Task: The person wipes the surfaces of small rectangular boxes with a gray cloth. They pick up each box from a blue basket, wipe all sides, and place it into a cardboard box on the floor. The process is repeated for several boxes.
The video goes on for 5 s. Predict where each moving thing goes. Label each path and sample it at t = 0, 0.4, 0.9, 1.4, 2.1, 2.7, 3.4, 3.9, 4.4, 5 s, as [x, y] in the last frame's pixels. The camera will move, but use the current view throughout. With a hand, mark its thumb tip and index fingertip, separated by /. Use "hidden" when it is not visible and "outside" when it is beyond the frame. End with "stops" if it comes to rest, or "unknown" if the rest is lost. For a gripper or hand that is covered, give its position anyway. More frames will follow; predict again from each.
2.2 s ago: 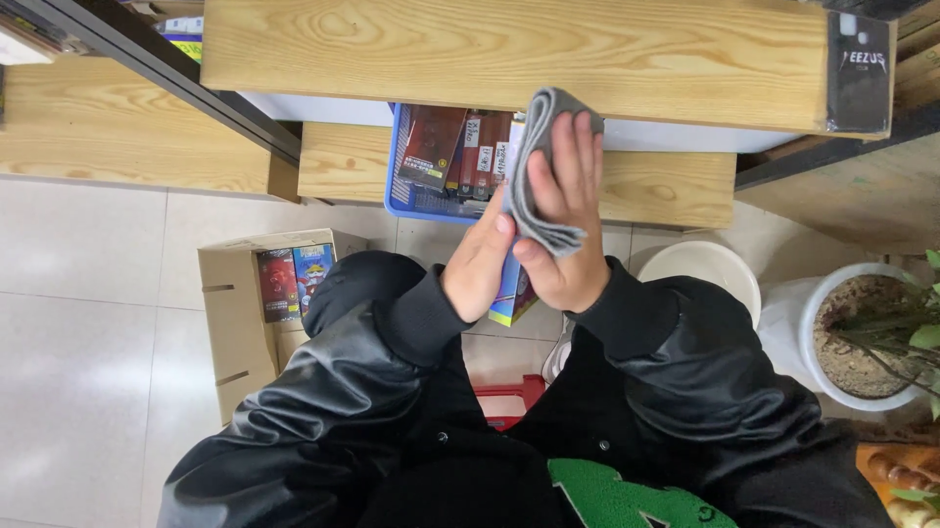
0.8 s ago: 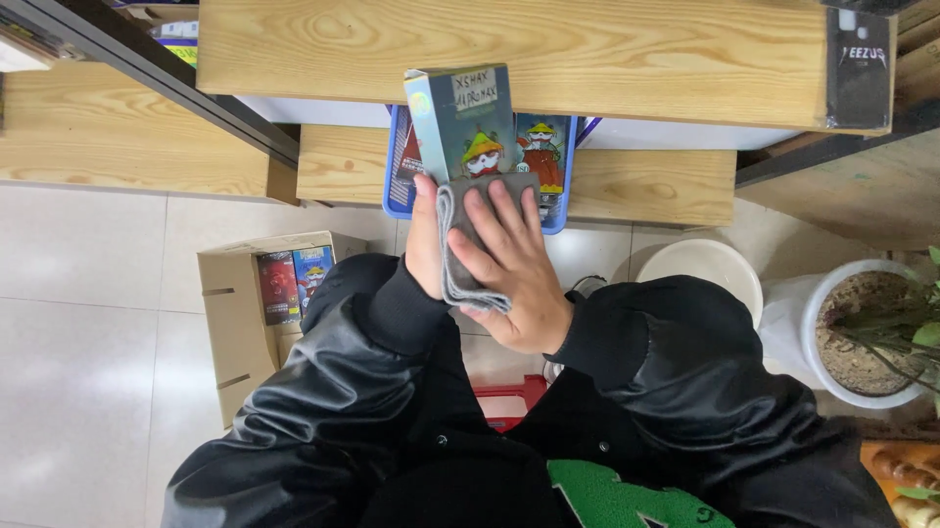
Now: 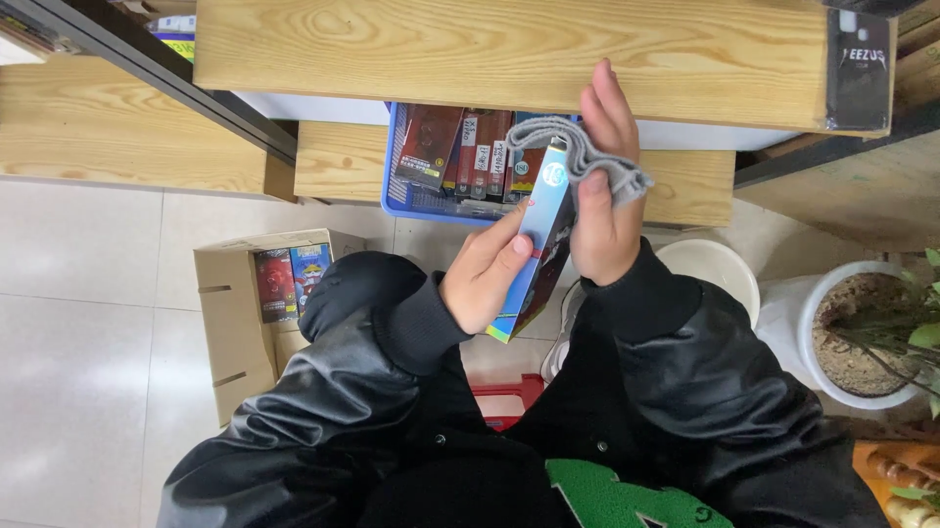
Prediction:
blue panda screen protector box: [538, 239] [523, 203] [502, 193] [458, 164] [508, 262] [517, 257] [526, 229] [493, 214] [523, 241] [484, 215]
folded gray cloth: [585, 158] [620, 141] [515, 215] [480, 246] [553, 220] [570, 260] [612, 190] [553, 263] [575, 214] [554, 251]
left hand: [522, 242]/[548, 195] [486, 202]/[524, 160] [450, 189]/[497, 172] [406, 168]/[447, 142] [506, 254]/[521, 170] [542, 325]/[537, 199] [540, 311]/[531, 185] [532, 266]/[496, 168] [549, 309]/[526, 199] [535, 271]/[502, 168]
right hand: [596, 176]/[582, 99] [648, 158]/[621, 108] [482, 290]/[472, 205] [462, 322]/[431, 245] [591, 309]/[539, 203] [586, 344]/[541, 255] [658, 216]/[590, 145] [595, 328]/[534, 244] [613, 257]/[553, 190] [600, 304]/[530, 234]

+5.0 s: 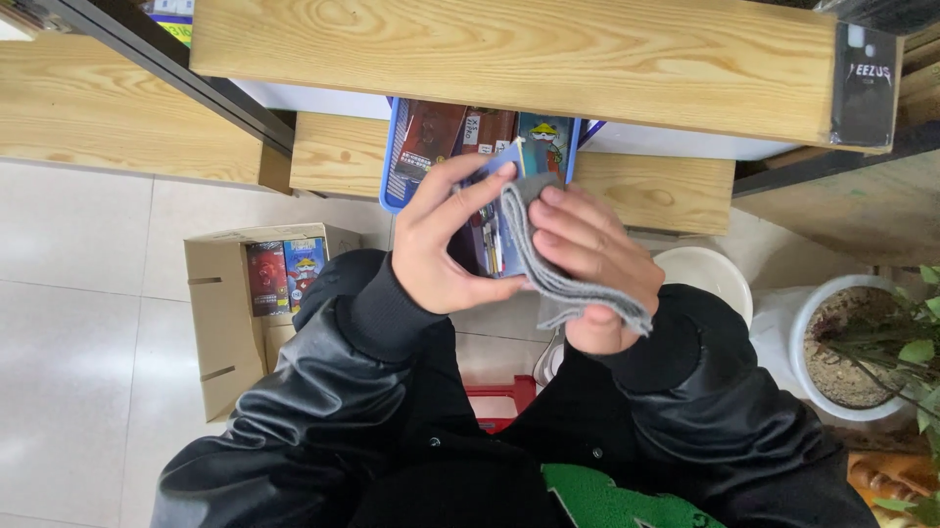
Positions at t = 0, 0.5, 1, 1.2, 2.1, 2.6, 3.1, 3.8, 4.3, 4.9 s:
blue panda screen protector box: [489, 220] [532, 236] [511, 224] [479, 197] [499, 209] [475, 214] [483, 258] [492, 283] [427, 202] [488, 274]
folded gray cloth: [561, 261] [610, 197] [564, 202] [553, 239] [559, 217] [604, 216] [498, 245] [515, 206] [450, 306] [531, 226]
left hand: [539, 279]/[510, 173] [547, 300]/[535, 193] [544, 269]/[523, 179] [523, 241]/[487, 147] [536, 254]/[507, 162] [494, 203]/[457, 114] [442, 193]/[494, 145] [461, 195]/[491, 156] [336, 148]/[398, 100] [463, 176]/[473, 157]
right hand: [608, 318]/[536, 242] [643, 186]/[619, 137] [584, 258]/[542, 176] [578, 302]/[527, 216] [588, 243]/[533, 184] [663, 187]/[630, 138] [462, 336]/[457, 245] [496, 271]/[488, 188] [442, 409]/[400, 338] [573, 301]/[511, 202]

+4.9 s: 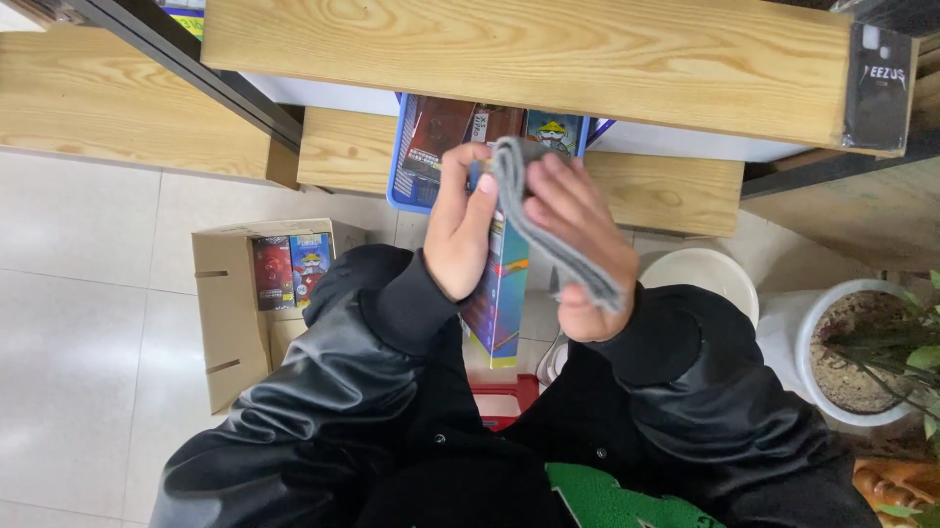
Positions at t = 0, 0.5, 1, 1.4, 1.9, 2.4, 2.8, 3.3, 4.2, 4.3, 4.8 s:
blue panda screen protector box: [499, 271] [469, 227] [489, 240] [463, 223] [496, 298] [489, 252] [463, 216] [505, 251] [506, 243] [512, 246] [415, 162]
folded gray cloth: [546, 223] [482, 313] [491, 305] [478, 356] [528, 250] [500, 296] [482, 333] [545, 190] [576, 201] [587, 190] [498, 265]
left hand: [476, 172]/[487, 154] [435, 150]/[455, 144] [457, 161]/[469, 157] [423, 148]/[442, 154] [484, 190]/[494, 179] [465, 169]/[472, 161] [425, 141]/[436, 145] [480, 165]/[469, 148] [500, 184]/[463, 147] [513, 191]/[474, 152] [352, 117]/[340, 105]
right hand: [588, 299]/[526, 199] [501, 390]/[445, 309] [506, 391]/[459, 301] [507, 427]/[447, 354] [546, 310]/[505, 235] [518, 369]/[471, 293] [507, 391]/[456, 319] [554, 244]/[523, 179] [587, 221]/[547, 160] [600, 211]/[562, 145] [501, 312]/[479, 249]

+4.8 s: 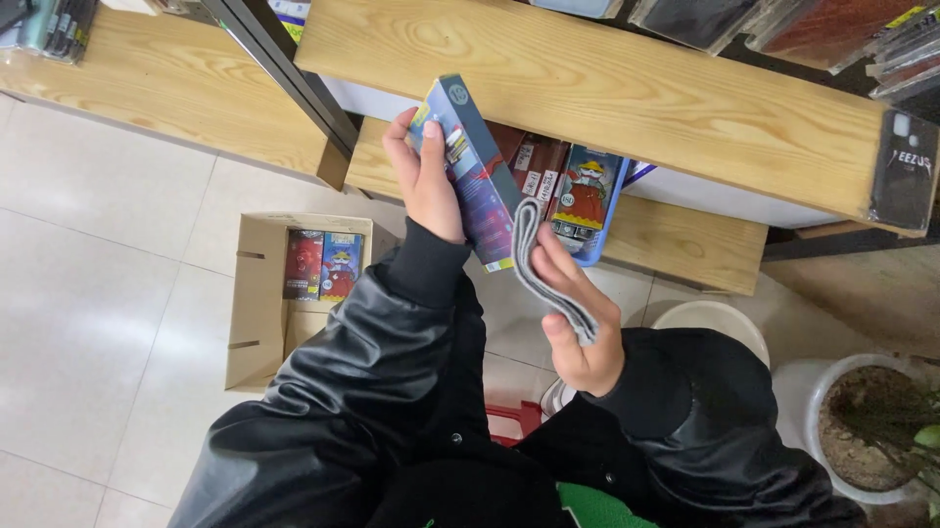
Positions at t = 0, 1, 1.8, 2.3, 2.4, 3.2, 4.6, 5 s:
blue panda screen protector box: [473, 173] [541, 292] [540, 282] [555, 253] [560, 256] [572, 269] [512, 201] [539, 220]
folded gray cloth: [546, 271] [589, 216] [577, 220] [653, 198] [651, 198] [651, 210] [579, 267] [636, 242]
left hand: [426, 125]/[415, 113] [554, 230]/[581, 202] [523, 206]/[561, 189] [522, 177]/[567, 148] [525, 175]/[557, 144] [561, 219]/[572, 172] [470, 149]/[477, 115] [503, 186]/[508, 147]
right hand: [544, 315]/[530, 255] [563, 277]/[580, 203] [547, 272]/[555, 205] [693, 187]/[681, 168] [662, 210]/[643, 152] [627, 264]/[649, 179] [566, 292]/[551, 253] [683, 236]/[632, 195]

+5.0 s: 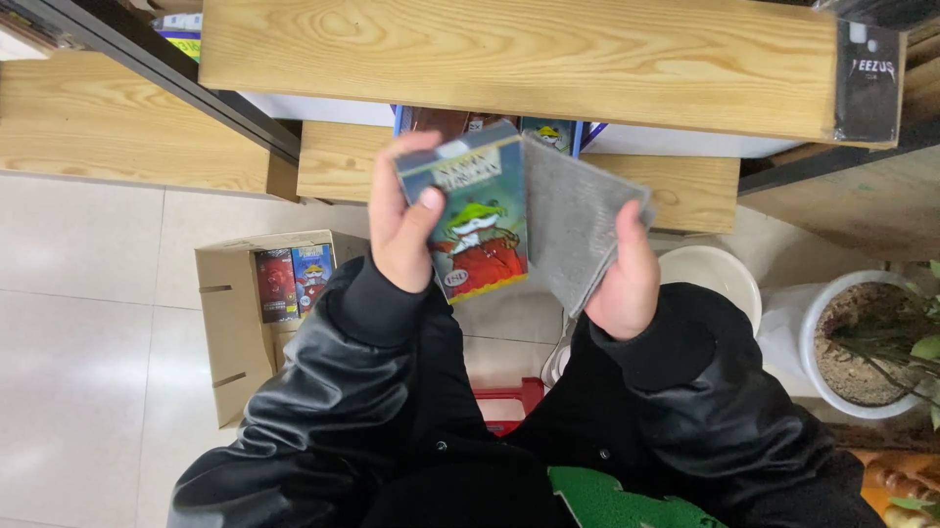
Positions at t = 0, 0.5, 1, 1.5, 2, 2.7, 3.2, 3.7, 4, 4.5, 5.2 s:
blue panda screen protector box: [470, 217] [532, 229] [469, 211] [486, 243] [478, 237] [522, 272] [437, 201] [432, 198] [517, 260] [506, 248] [497, 246]
folded gray cloth: [580, 220] [587, 240] [543, 255] [596, 210] [552, 246] [592, 210] [523, 269] [531, 270] [573, 214] [604, 218] [502, 282]
left hand: [421, 190]/[421, 144] [512, 247]/[509, 208] [404, 194]/[401, 157] [439, 174]/[457, 143] [417, 167]/[442, 143] [480, 204]/[495, 180] [367, 135]/[395, 114] [356, 143]/[383, 122] [465, 204]/[483, 175] [458, 183]/[479, 159] [435, 184]/[506, 164]
right hand: [624, 208]/[570, 168] [616, 232]/[577, 184] [529, 251]/[522, 208] [616, 247]/[577, 179] [527, 306]/[536, 216] [570, 267]/[579, 176] [510, 319]/[509, 239] [533, 300]/[518, 226] [560, 264]/[565, 183] [646, 218]/[597, 153] [461, 369]/[432, 314]

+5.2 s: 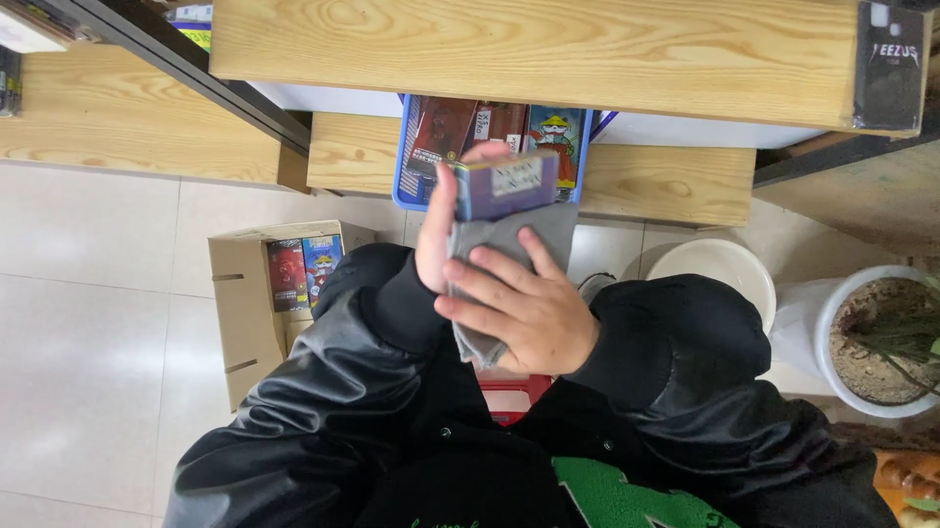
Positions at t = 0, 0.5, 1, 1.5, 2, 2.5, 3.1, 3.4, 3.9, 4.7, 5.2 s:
blue panda screen protector box: [502, 235] [501, 178] [536, 171] [528, 182] [461, 117] [449, 109] [474, 99] [510, 129] [501, 135] [465, 63] [414, 78]
folded gray cloth: [507, 271] [505, 270] [565, 60] [540, 77] [491, 221] [569, 193] [598, 156] [669, 95] [657, 97] [624, 115] [581, 180]
left hand: [441, 172]/[512, 153] [431, 96]/[504, 77] [539, 79]/[563, 65] [525, 74]/[556, 54] [373, 39]/[432, 5] [355, 74]/[411, 17] [523, 130]/[520, 142] [483, 127]/[528, 150] [482, 149]/[521, 149] [506, 129]/[491, 116] [491, 148]/[476, 111]
right hand: [465, 357]/[437, 302] [463, 356]/[433, 289] [579, 57]/[560, 18] [543, 147]/[539, 40] [470, 293]/[450, 221] [621, 146]/[558, 111] [638, 133]/[594, 100] [721, 80]/[670, 43] [706, 65]/[656, 39] [660, 98]/[619, 57] [576, 197]/[577, 124]

